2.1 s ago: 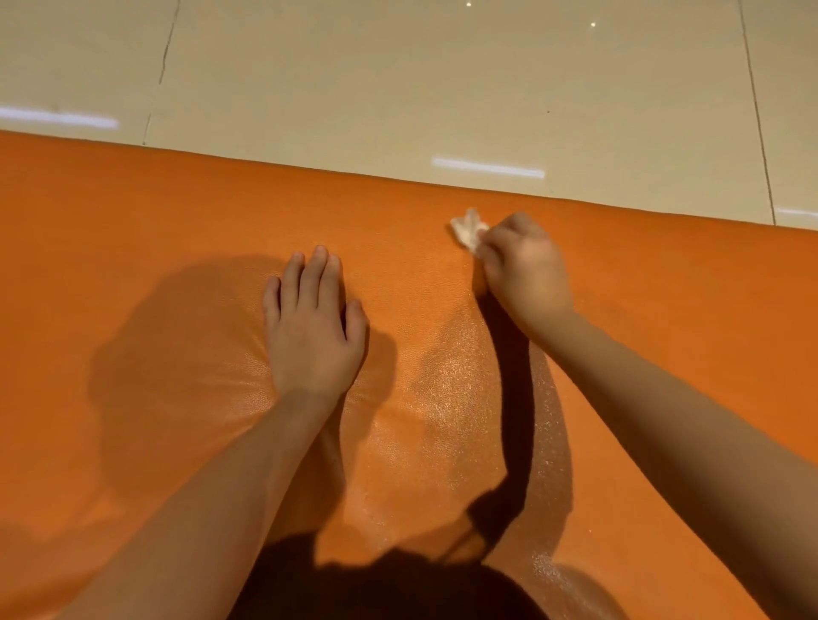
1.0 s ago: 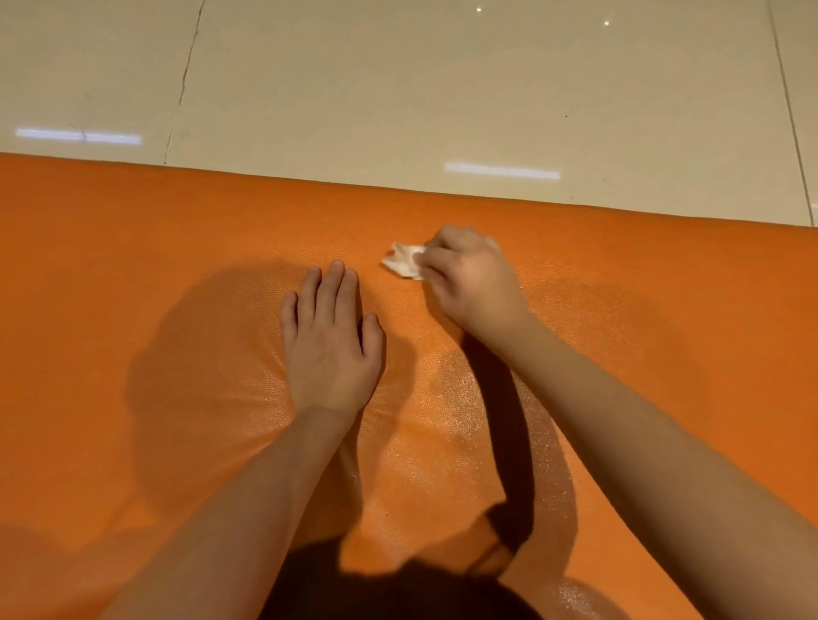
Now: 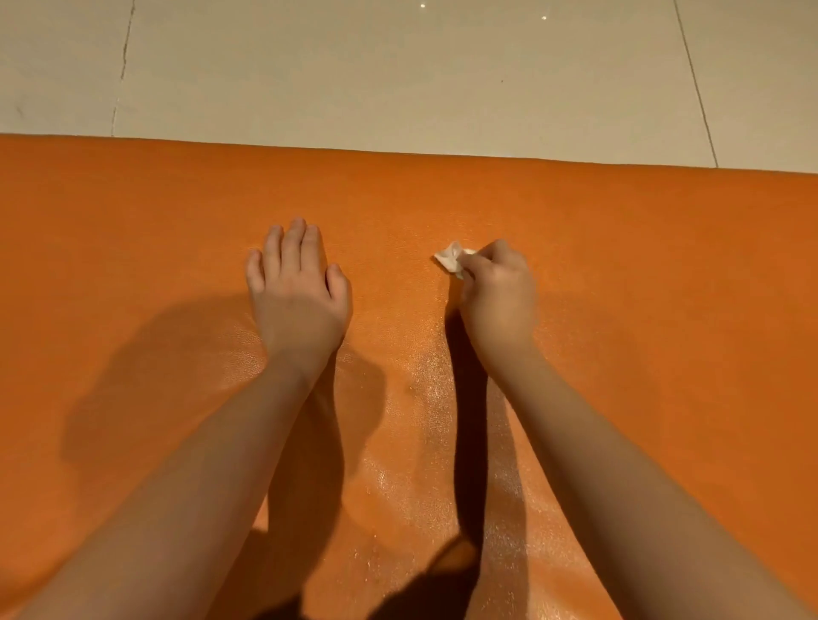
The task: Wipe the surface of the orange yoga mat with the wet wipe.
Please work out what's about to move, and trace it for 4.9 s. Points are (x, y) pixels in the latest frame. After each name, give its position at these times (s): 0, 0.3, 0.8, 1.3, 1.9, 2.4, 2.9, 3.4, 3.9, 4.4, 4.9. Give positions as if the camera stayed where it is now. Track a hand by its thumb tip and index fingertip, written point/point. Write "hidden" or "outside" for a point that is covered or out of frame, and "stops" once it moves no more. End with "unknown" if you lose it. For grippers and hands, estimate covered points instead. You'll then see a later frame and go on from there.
crumpled white wet wipe: (454, 260) (433, 293) (465, 327) (417, 389) (441, 436) (462, 487) (377, 579) outside outside outside outside
left hand: (326, 264)/(305, 230) (329, 264)/(307, 226) (341, 336)/(326, 288) (342, 344)/(325, 294) (351, 432)/(346, 376) (354, 432)/(349, 375) (335, 490)/(339, 427) (299, 579)/(313, 510) (281, 616)/(296, 539) outside/(293, 546) outside/(276, 564)
right hand: (469, 275)/(461, 270) (451, 303)/(452, 307) (477, 347)/(471, 337) (435, 407)/(431, 408) (465, 457)/(460, 463) (484, 509)/(476, 509) (404, 600)/(383, 568) outside outside outside outside

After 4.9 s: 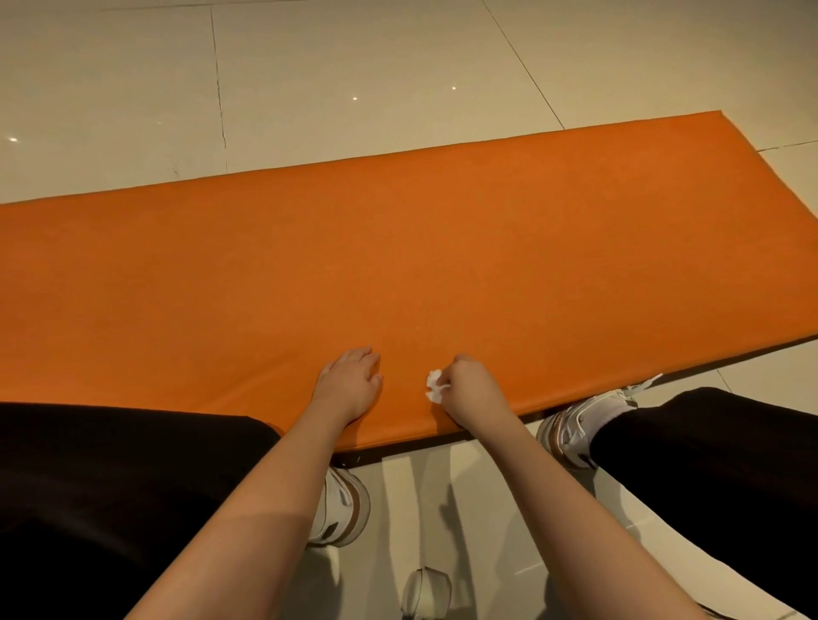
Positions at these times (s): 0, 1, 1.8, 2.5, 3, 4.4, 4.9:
crumpled white wet wipe: (435, 386) (399, 387) (408, 352) (428, 303) (401, 283) (402, 204) (382, 192)
left hand: (379, 369)/(376, 347) (361, 383)/(359, 360) (354, 342)/(344, 317) (347, 301)/(338, 284) (342, 298)/(332, 281) (325, 239)/(307, 226) (325, 238)/(308, 227)
right hand: (434, 384)/(442, 379) (411, 386)/(406, 379) (409, 368)/(412, 371) (430, 313)/(430, 316) (403, 290)/(405, 289) (404, 205)/(410, 208) (386, 197)/(384, 199)

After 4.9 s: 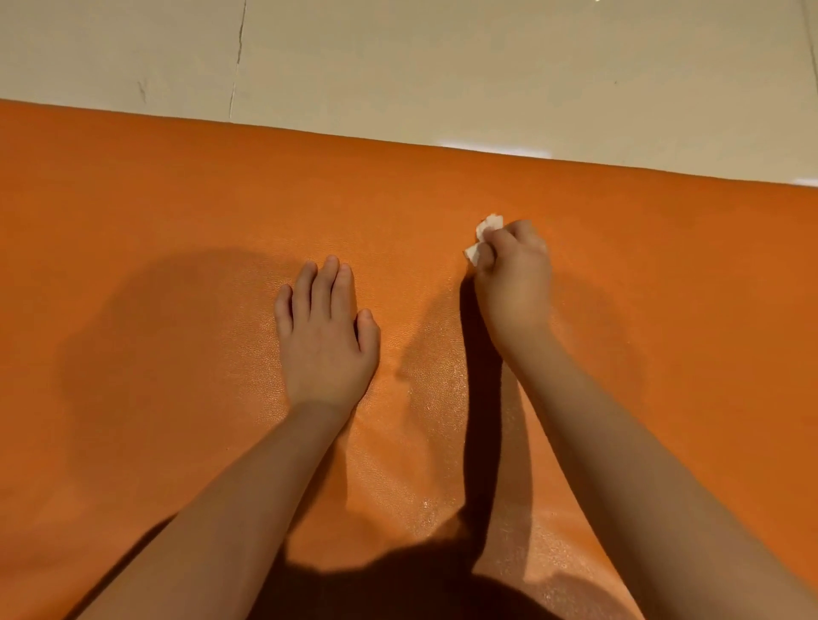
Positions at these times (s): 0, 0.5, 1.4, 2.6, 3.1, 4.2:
crumpled white wet wipe: (483, 236) (450, 202) (460, 189) (422, 337) (430, 404) (406, 527)
left hand: (358, 307)/(337, 268) (358, 306)/(337, 271) (361, 305)/(339, 268) (356, 304)/(336, 264) (366, 401)/(353, 343) (353, 487)/(352, 427)
right hand: (487, 251)/(481, 246) (460, 205)/(461, 204) (469, 203)/(467, 205) (429, 348)/(426, 333) (439, 409)/(435, 401) (414, 534)/(413, 535)

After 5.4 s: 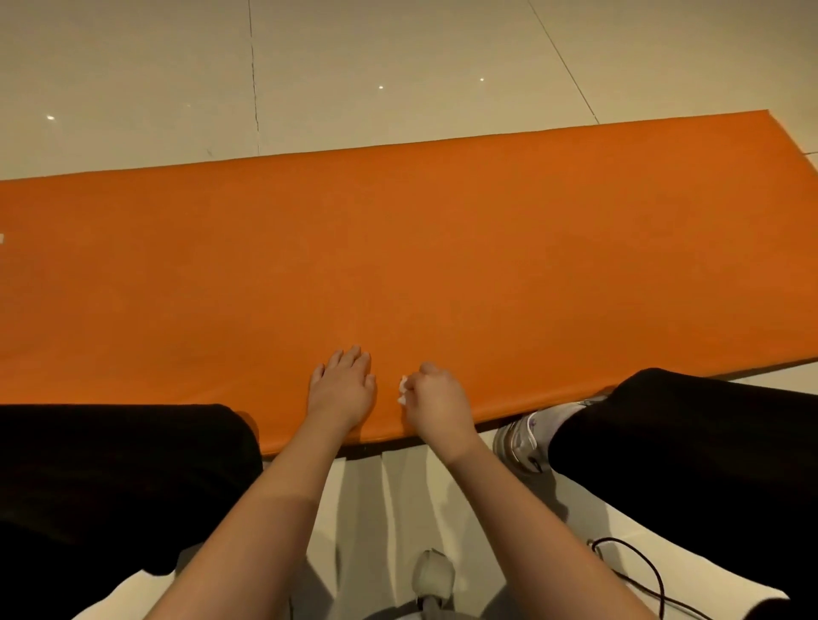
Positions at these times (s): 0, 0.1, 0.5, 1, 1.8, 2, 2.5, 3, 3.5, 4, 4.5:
crumpled white wet wipe: (404, 390) (426, 380) (391, 394) (404, 385) (403, 374) (372, 377) (368, 366) (393, 325) (394, 310) (367, 302) (360, 274)
left hand: (370, 369)/(364, 347) (367, 373)/(363, 352) (360, 384)/(358, 363) (353, 392)/(351, 370) (340, 386)/(331, 374) (339, 386)/(329, 375) (337, 352)/(329, 329) (335, 354)/(328, 329) (324, 317)/(315, 296) (325, 295)/(318, 278) (330, 284)/(320, 267)
right hand: (410, 387)/(408, 385) (431, 377)/(431, 374) (404, 390)/(400, 385) (412, 385)/(412, 381) (414, 378)/(409, 385) (385, 377)/(382, 376) (383, 362)/(377, 359) (403, 324)/(403, 327) (403, 324)/(399, 325) (377, 312)/(371, 303) (365, 277)/(365, 274)

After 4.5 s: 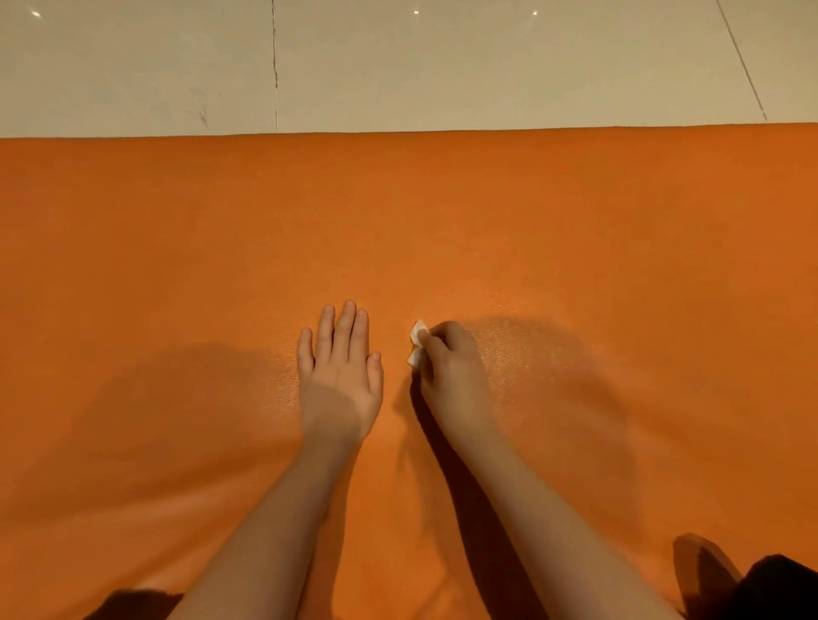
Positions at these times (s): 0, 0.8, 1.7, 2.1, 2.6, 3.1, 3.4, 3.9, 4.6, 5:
crumpled white wet wipe: (417, 343) (429, 294) (429, 228) (429, 193) (437, 157) (350, 156) (377, 154) (385, 192) (387, 246) (392, 268)
left hand: (371, 352)/(356, 317) (348, 248)/(326, 220) (321, 211)/(297, 187) (323, 211)/(300, 189) (324, 211)/(301, 192) (325, 211)/(304, 190) (325, 209)/(304, 190) (325, 208)/(302, 190) (326, 213)/(304, 188) (335, 279)/(321, 248)
right hand: (426, 352)/(422, 341) (437, 299)/(436, 293) (439, 227)/(438, 235) (436, 196)/(437, 202) (448, 162)/(445, 159) (364, 169)/(357, 163) (388, 163)/(384, 165) (402, 205)/(390, 192) (400, 253)/(386, 248) (412, 276)/(394, 268)

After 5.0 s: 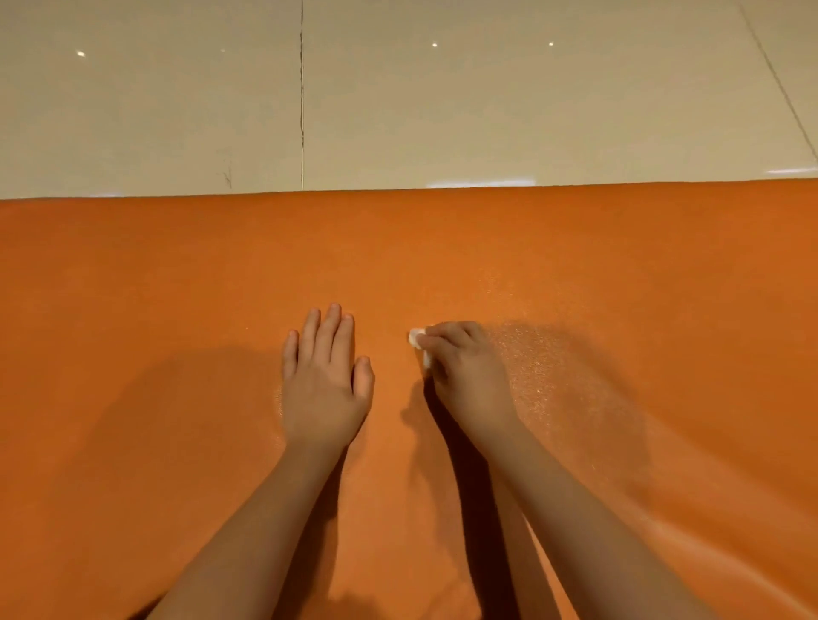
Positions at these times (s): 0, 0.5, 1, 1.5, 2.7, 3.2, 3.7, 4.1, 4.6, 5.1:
crumpled white wet wipe: (419, 344) (450, 376) (495, 414) (452, 505) outside outside outside outside outside outside
left hand: (358, 355)/(343, 318) (361, 353)/(344, 315) (364, 374)/(353, 335) (376, 478)/(367, 422) (363, 598)/(363, 528) outside outside outside outside outside
right hand: (441, 355)/(421, 342) (464, 389)/(456, 382) (501, 425)/(497, 425) (471, 513)/(460, 505) outside outside outside outside outside outside

